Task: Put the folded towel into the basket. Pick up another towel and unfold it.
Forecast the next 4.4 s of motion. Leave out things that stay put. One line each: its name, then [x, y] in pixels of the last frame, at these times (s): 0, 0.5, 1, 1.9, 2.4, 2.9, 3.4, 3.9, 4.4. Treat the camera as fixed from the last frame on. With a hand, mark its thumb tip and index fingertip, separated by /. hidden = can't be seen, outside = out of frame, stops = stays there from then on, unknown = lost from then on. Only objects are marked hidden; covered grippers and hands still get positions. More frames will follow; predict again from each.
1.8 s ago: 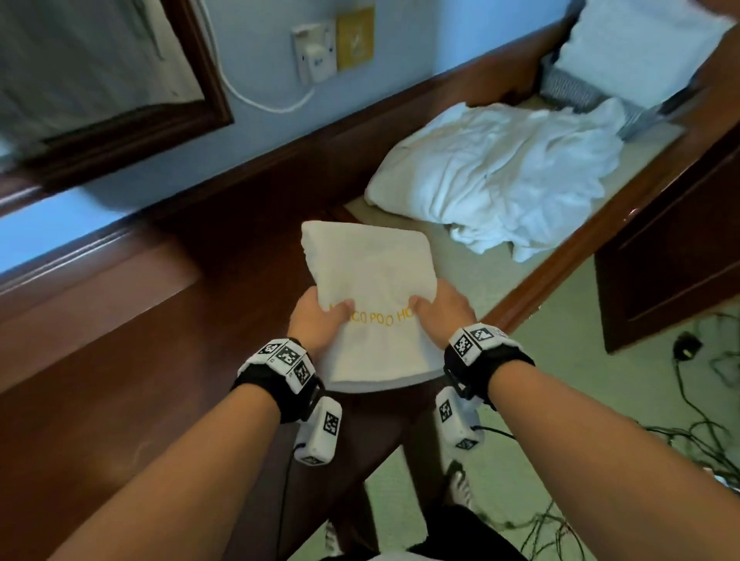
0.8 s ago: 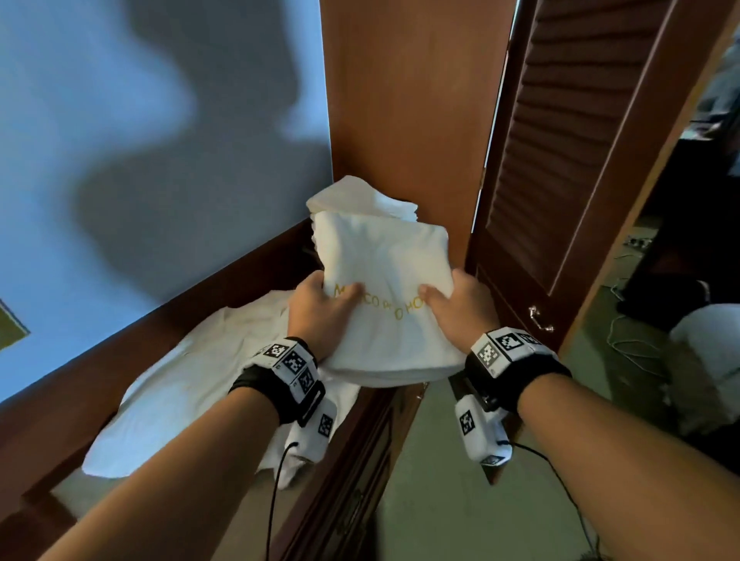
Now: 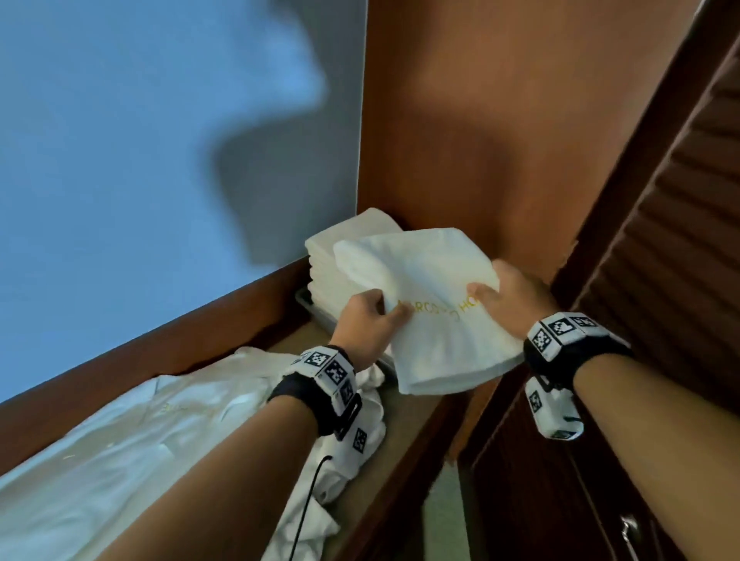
white towel with gold lettering: [437, 304] [419, 160] [428, 177] [419, 184] [77, 396] stops
white towel with gold lettering: [145, 445] [145, 445] [145, 445] [145, 445] [145, 445] [145, 445] [193, 518] [138, 521] outside
left hand: [409, 301]/[400, 311] [396, 232]/[390, 234] [395, 267]/[388, 279] [362, 262]/[345, 241] [237, 349]/[225, 351] [174, 451]/[166, 449] [193, 461]/[185, 461] [44, 506]/[35, 484] unknown
right hand: [470, 285]/[484, 283] [427, 204]/[433, 205] [429, 242]/[436, 250] [385, 276]/[387, 255] [323, 332]/[332, 337] [246, 394]/[264, 398] [228, 410]/[250, 401] [99, 399]/[58, 418] unknown

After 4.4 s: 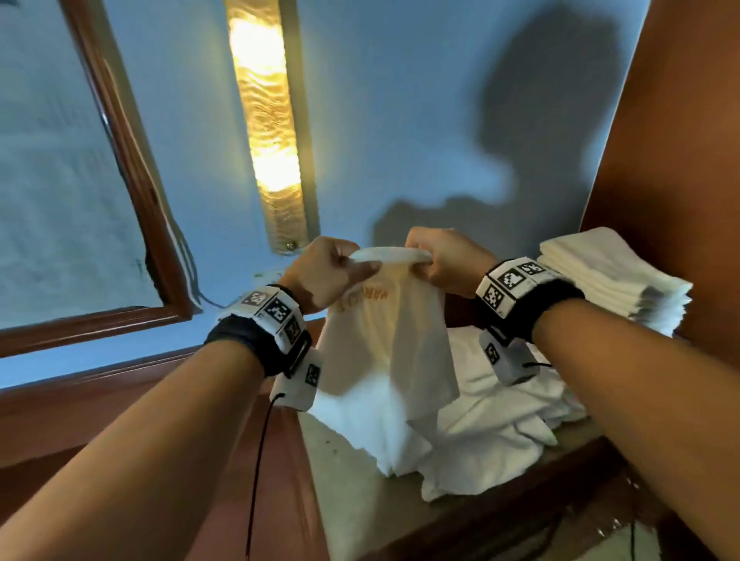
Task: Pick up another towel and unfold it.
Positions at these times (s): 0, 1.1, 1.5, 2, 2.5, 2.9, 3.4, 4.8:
white towel with gold lettering: [384, 353] [326, 380] [327, 364] [340, 353] [355, 356] [347, 325] [285, 358] [153, 531]
left hand: [374, 267]/[352, 285] [266, 251]/[267, 272] [251, 231]/[264, 247] [288, 225]/[287, 245] [276, 236]/[294, 246] [316, 215]/[311, 248] [212, 234]/[216, 269] [142, 327]/[156, 364]
right hand: [417, 265]/[411, 263] [309, 267]/[332, 273] [333, 294]/[349, 304] [307, 268]/[324, 283] [377, 288]/[369, 293] [326, 224]/[353, 238] [363, 290]/[353, 288] [168, 326]/[205, 347]

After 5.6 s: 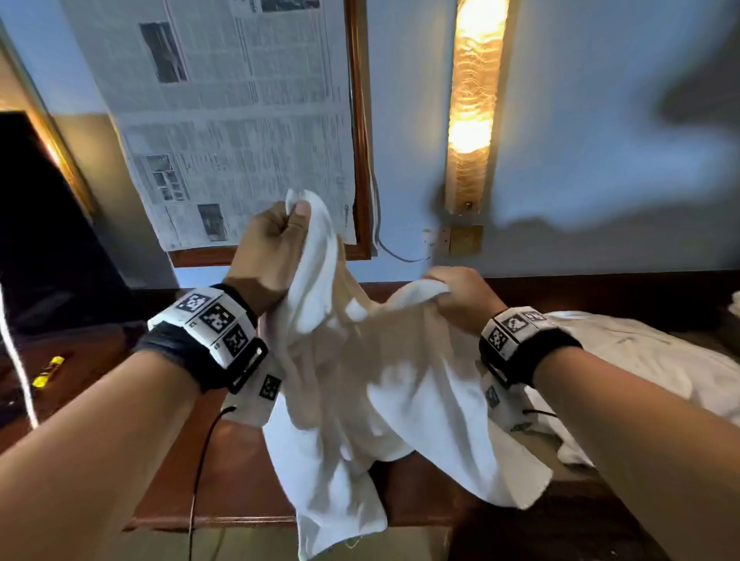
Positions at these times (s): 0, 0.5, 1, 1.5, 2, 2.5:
white towel with gold lettering: [376, 376] [258, 414] [211, 436] [194, 457] [182, 456] [40, 339]
left hand: [303, 200]/[311, 234] [241, 225]/[241, 266] [149, 205]/[185, 245] [159, 221]/[167, 271] [4, 164]/[19, 221] outside
right hand: [428, 297]/[422, 301] [348, 336]/[353, 343] [345, 302]/[349, 307] [278, 297]/[252, 300] [150, 167]/[180, 207] outside

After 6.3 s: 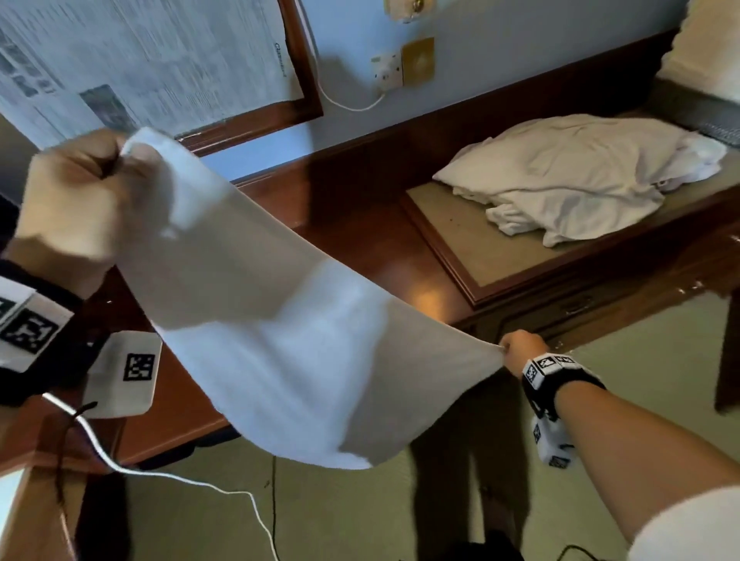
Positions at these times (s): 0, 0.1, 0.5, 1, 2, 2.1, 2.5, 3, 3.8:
white towel with gold lettering: [306, 330] [314, 336] [331, 332] [398, 231] [419, 275] [397, 278] [329, 269] [349, 314] [312, 394]
right hand: [508, 354]/[503, 356] [480, 338]/[472, 328] [336, 207]/[345, 206] [322, 11]/[298, 11] [383, 188]/[399, 190] [363, 160]/[377, 172] [295, 47]/[288, 62] [416, 143]/[412, 146] [467, 250]/[452, 252]

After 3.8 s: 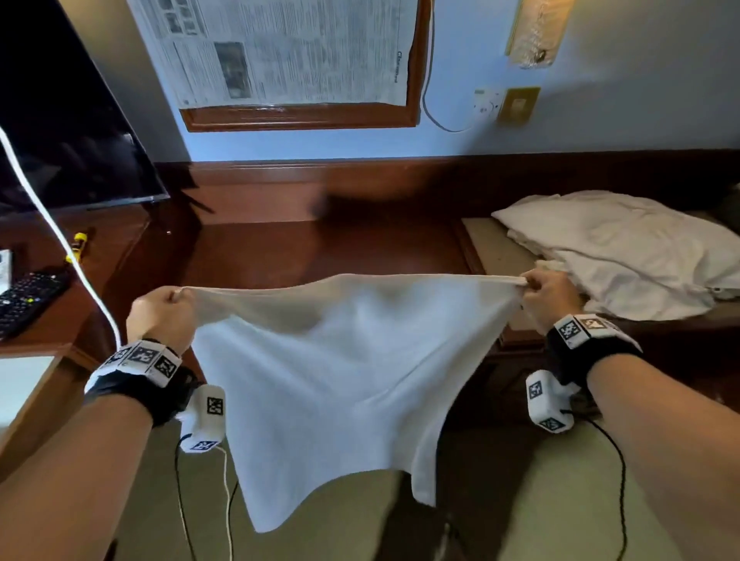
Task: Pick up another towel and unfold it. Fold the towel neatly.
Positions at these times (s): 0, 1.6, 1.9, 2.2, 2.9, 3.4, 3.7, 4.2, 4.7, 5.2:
white towel with gold lettering: [347, 376] [339, 269] [343, 304] [344, 300] [341, 291] stops
left hand: [182, 291]/[188, 294] [225, 179]/[214, 173] [295, 306]/[280, 293] [294, 281]/[279, 266] [298, 282]/[286, 268] [303, 288]/[292, 269] [303, 312]/[290, 297] [266, 357]/[255, 342] [282, 391]/[292, 350] [248, 361]/[256, 363]
right hand: [528, 292]/[513, 289] [444, 187]/[452, 185] [407, 298]/[418, 283] [401, 276]/[412, 262] [396, 284]/[408, 271] [395, 282]/[406, 268] [397, 306]/[409, 289] [415, 335]/[429, 319] [414, 375]/[406, 330] [443, 355]/[441, 352]

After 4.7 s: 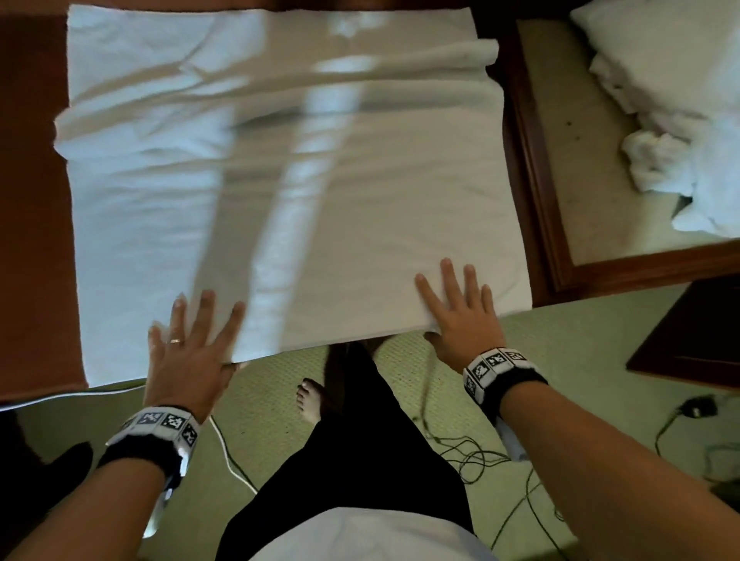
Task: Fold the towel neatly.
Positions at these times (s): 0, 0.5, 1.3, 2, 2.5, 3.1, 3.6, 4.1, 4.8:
white towel with gold lettering: [295, 185] [304, 197] [308, 170] [303, 173] [303, 173] [303, 173] [303, 173] [306, 200] [309, 210]
left hand: [238, 376]/[239, 313] [164, 368]/[181, 359] [84, 203]/[85, 214] [221, 240]/[200, 203] [281, 276]/[258, 232] [299, 268]/[276, 220] [170, 236]/[126, 203] [222, 258]/[199, 224] [188, 82]/[182, 66]
right hand: [430, 336]/[423, 275] [483, 325]/[477, 314] [510, 159]/[493, 164] [426, 206]/[436, 172] [321, 284]/[316, 241] [393, 220]/[398, 180] [364, 248]/[364, 204] [395, 263]/[397, 216] [416, 82]/[410, 75]

